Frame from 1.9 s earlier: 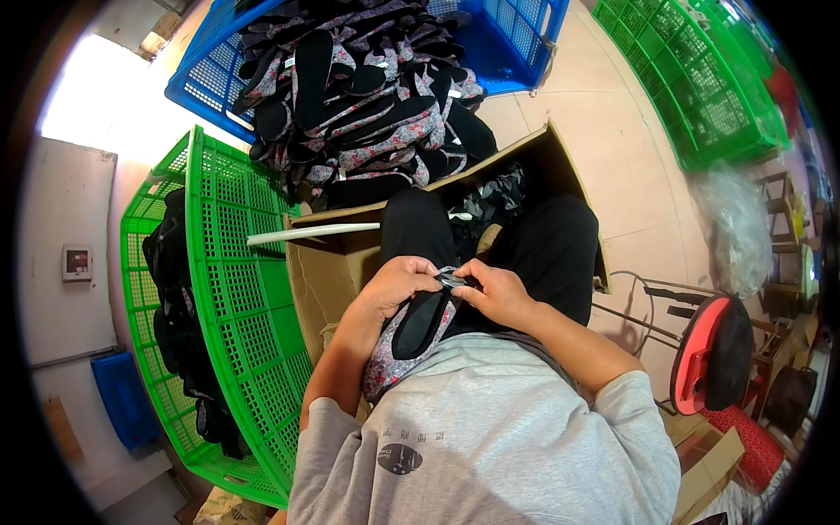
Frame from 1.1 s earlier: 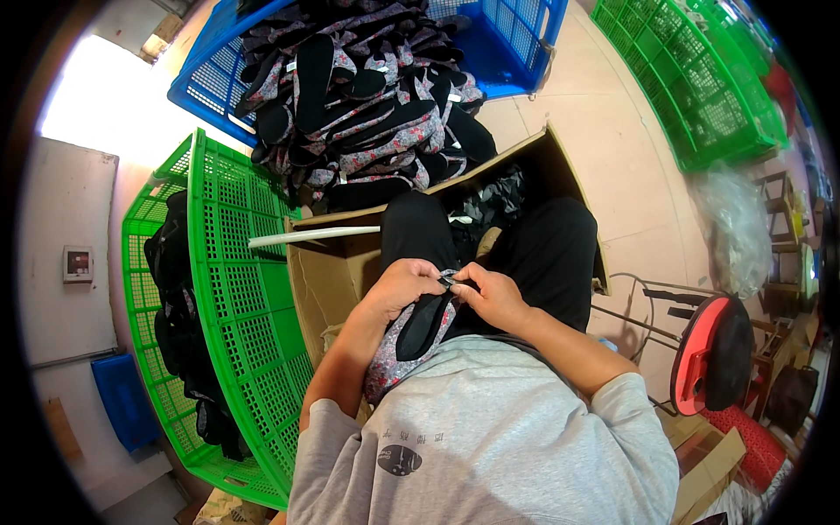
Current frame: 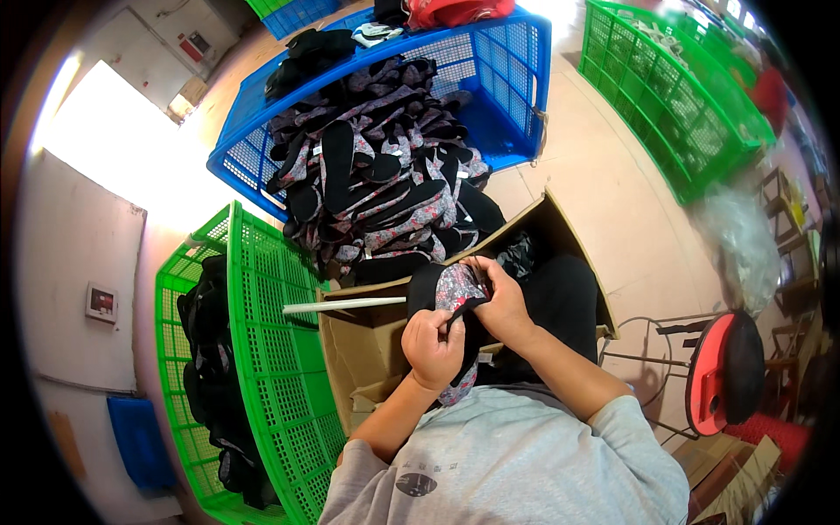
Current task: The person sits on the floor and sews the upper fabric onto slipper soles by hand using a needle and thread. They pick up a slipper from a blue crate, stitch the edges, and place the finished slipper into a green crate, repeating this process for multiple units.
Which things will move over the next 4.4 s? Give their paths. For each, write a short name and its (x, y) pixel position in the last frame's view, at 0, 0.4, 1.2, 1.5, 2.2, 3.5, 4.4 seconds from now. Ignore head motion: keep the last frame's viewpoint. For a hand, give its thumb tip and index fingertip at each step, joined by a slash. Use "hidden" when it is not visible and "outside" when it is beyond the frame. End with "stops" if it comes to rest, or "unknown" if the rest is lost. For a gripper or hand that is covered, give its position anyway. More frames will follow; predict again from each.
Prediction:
black slipper with floral lining: (459, 322) (464, 338) (450, 375) (458, 382) (454, 355) (458, 355) (469, 372)
left hand: (455, 318)/(449, 316) (447, 308)/(443, 272) (432, 365)/(439, 352) (448, 373)/(461, 359) (421, 330)/(451, 321) (535, 314)/(548, 277) (497, 367)/(513, 338)
right hand: (465, 296)/(469, 261) (464, 294)/(463, 269) (468, 354)/(454, 349) (469, 360)/(457, 357) (468, 330)/(466, 319) (472, 331)/(470, 332) (463, 336)/(461, 338)

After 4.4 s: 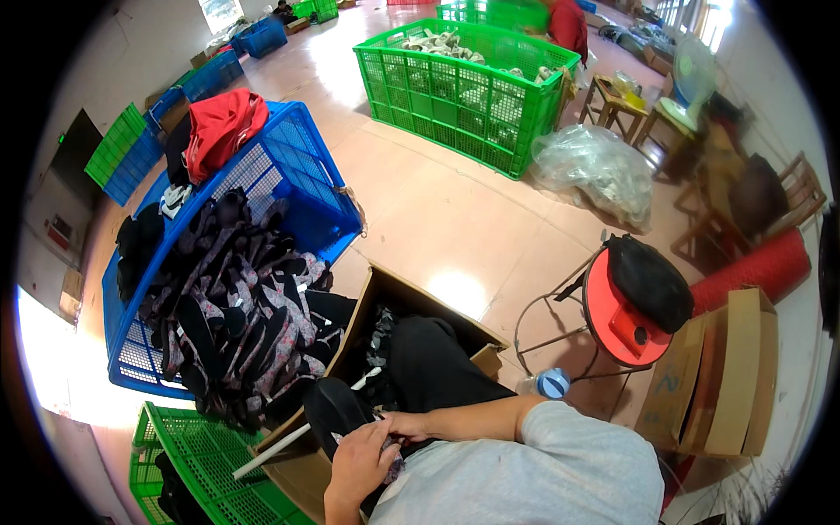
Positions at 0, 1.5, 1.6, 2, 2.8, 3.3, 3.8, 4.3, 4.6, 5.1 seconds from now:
black slipper with floral lining: (386, 459) (326, 457) (326, 458) (342, 458) (365, 467) stops
left hand: (395, 449)/(391, 420) (328, 462)/(328, 472) (329, 461)/(329, 471) (346, 465)/(346, 472) (360, 444)/(358, 443) (355, 436)/(355, 438) (365, 442)/(362, 437) (360, 435)/(358, 436) stops
right hand: (369, 431)/(370, 433) (379, 429)/(378, 431) (378, 427)/(376, 429) (382, 443)/(373, 430) (397, 447)/(378, 436) (400, 444)/(385, 434) (396, 441)/(385, 431) (390, 417)/(379, 414) (387, 424)/(381, 416) (386, 443)/(377, 433)

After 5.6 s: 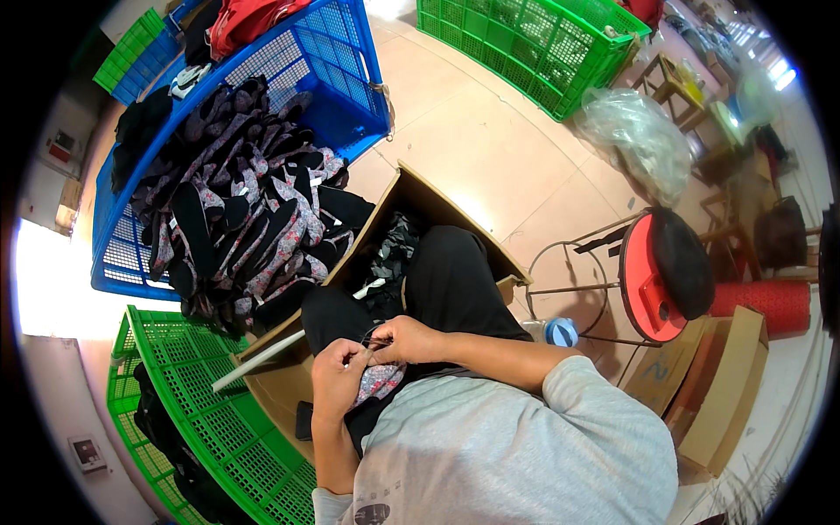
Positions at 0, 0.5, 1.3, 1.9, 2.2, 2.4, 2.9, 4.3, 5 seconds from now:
small dark thread snips: (379, 344) (387, 342) (389, 345) hidden hidden hidden (403, 327) (394, 351) (392, 356)
left hand: (367, 352)/(363, 355) (362, 346)/(362, 348) (366, 359)/(369, 353) (381, 365)/(379, 358) (383, 365)/(383, 358) (386, 361)/(384, 358) (379, 356)/(376, 355) stops
right hand: (372, 364)/(377, 356) (376, 359)/(377, 356) (382, 353)/(378, 347) (380, 354)/(376, 349) (377, 355)/(379, 352) (379, 339)/(376, 342) (407, 327)/(401, 322) (406, 355)/(402, 350) (404, 357)/(401, 351)

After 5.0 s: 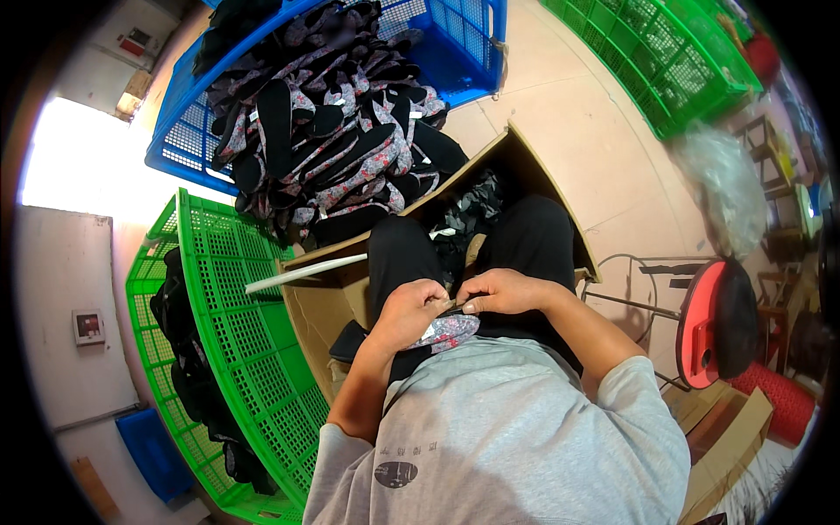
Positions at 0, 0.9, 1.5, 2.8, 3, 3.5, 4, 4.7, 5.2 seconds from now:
black slipper with floral lining: (427, 337) (426, 338) (419, 338) (420, 317) (418, 315) (427, 318) (436, 256) (467, 284) (424, 302)
small dark thread snips: (454, 308) (455, 308) (477, 305) (491, 250) (490, 259) (466, 268) (531, 235) hidden hidden
left hand: (444, 305)/(442, 303) (447, 304)/(445, 302) (434, 284)/(437, 272) (436, 299)/(419, 282) (431, 296)/(417, 281) (430, 295)/(418, 271) (435, 287)/(431, 266) (446, 275)/(454, 269) (401, 289)/(405, 292)
right hand: (467, 312)/(463, 306) (469, 313)/(465, 308) (473, 331)/(463, 311) (462, 262)/(462, 272) (471, 265)/(464, 268) (450, 285)/(449, 273) (503, 243)/(503, 232) (483, 299)/(497, 281) (430, 320)/(441, 305)

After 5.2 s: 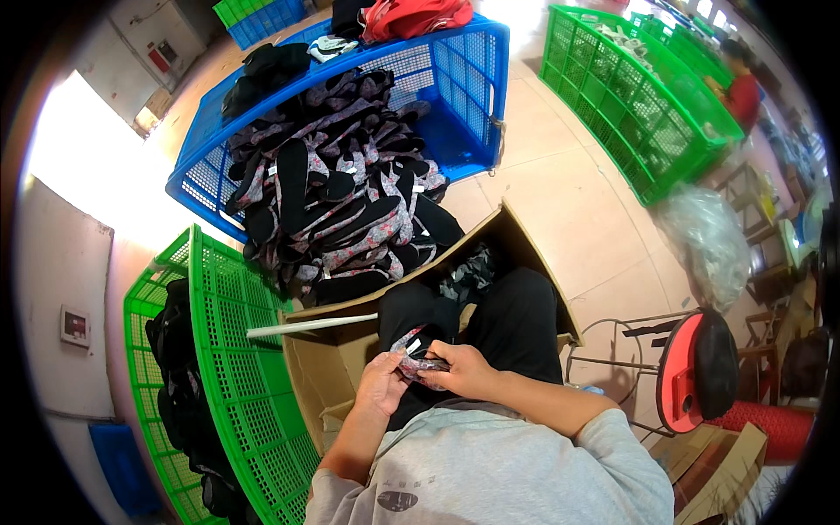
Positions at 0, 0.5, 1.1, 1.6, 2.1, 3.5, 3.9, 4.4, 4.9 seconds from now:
black slipper with floral lining: (417, 361) (414, 357) (408, 330) (406, 326) (401, 325) (407, 325) (404, 318) (402, 317) (399, 326)
left hand: (397, 349)/(400, 352) (395, 343)/(390, 345) (406, 355)/(393, 348) (401, 348)/(390, 346) (386, 342)/(376, 352) (413, 354)/(405, 333) (399, 326)/(388, 310) (375, 307)/(373, 301) (264, 398)/(245, 379)
right hand: (422, 377)/(433, 365) (406, 342)/(414, 330) (402, 308)/(413, 305) (408, 305)/(417, 305) (408, 312)/(417, 317) (434, 321)/(433, 304) (443, 329)/(431, 311) (433, 328)/(423, 313) (437, 334)/(425, 319)

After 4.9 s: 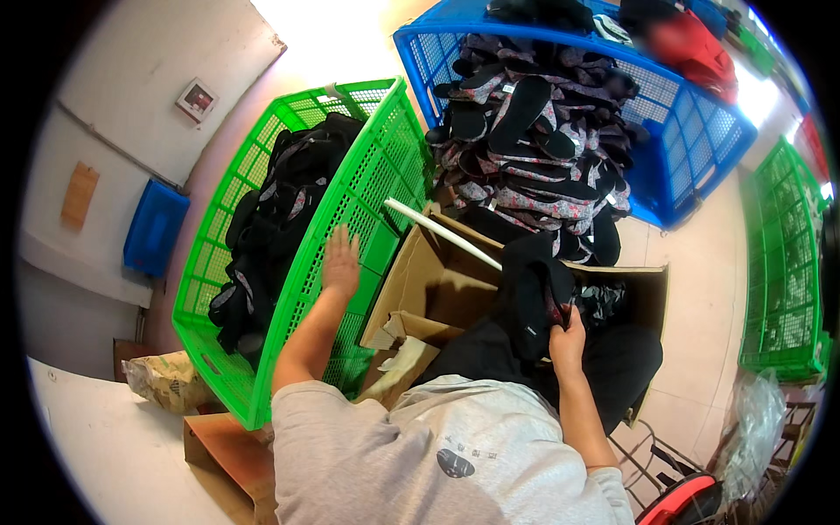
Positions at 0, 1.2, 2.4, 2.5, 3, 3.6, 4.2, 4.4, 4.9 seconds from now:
black slipper with floral lining: (535, 295) (541, 313) (531, 305) (531, 305) (522, 304) (521, 313) (528, 321) (527, 315) (529, 314)
small dark thread snips: hidden hidden (573, 332) (578, 333) (583, 331) (595, 314) (610, 319) (619, 323) (602, 326)
left hand: (360, 262)/(357, 234) (534, 275)/(554, 245) (513, 261)/(509, 236) (500, 255)/(504, 237) (508, 247)/(507, 223) (499, 250)/(505, 252) (501, 259)/(503, 250) (496, 259)/(493, 238) (531, 324)/(514, 259)
right hand: (558, 326)/(559, 307) (552, 346)/(556, 325) (552, 342)/(556, 328) (555, 345)/(557, 329) (563, 346)/(562, 327) (581, 309)/(573, 296) (598, 301)/(588, 296) (607, 305)/(599, 296) (590, 317)/(581, 313)

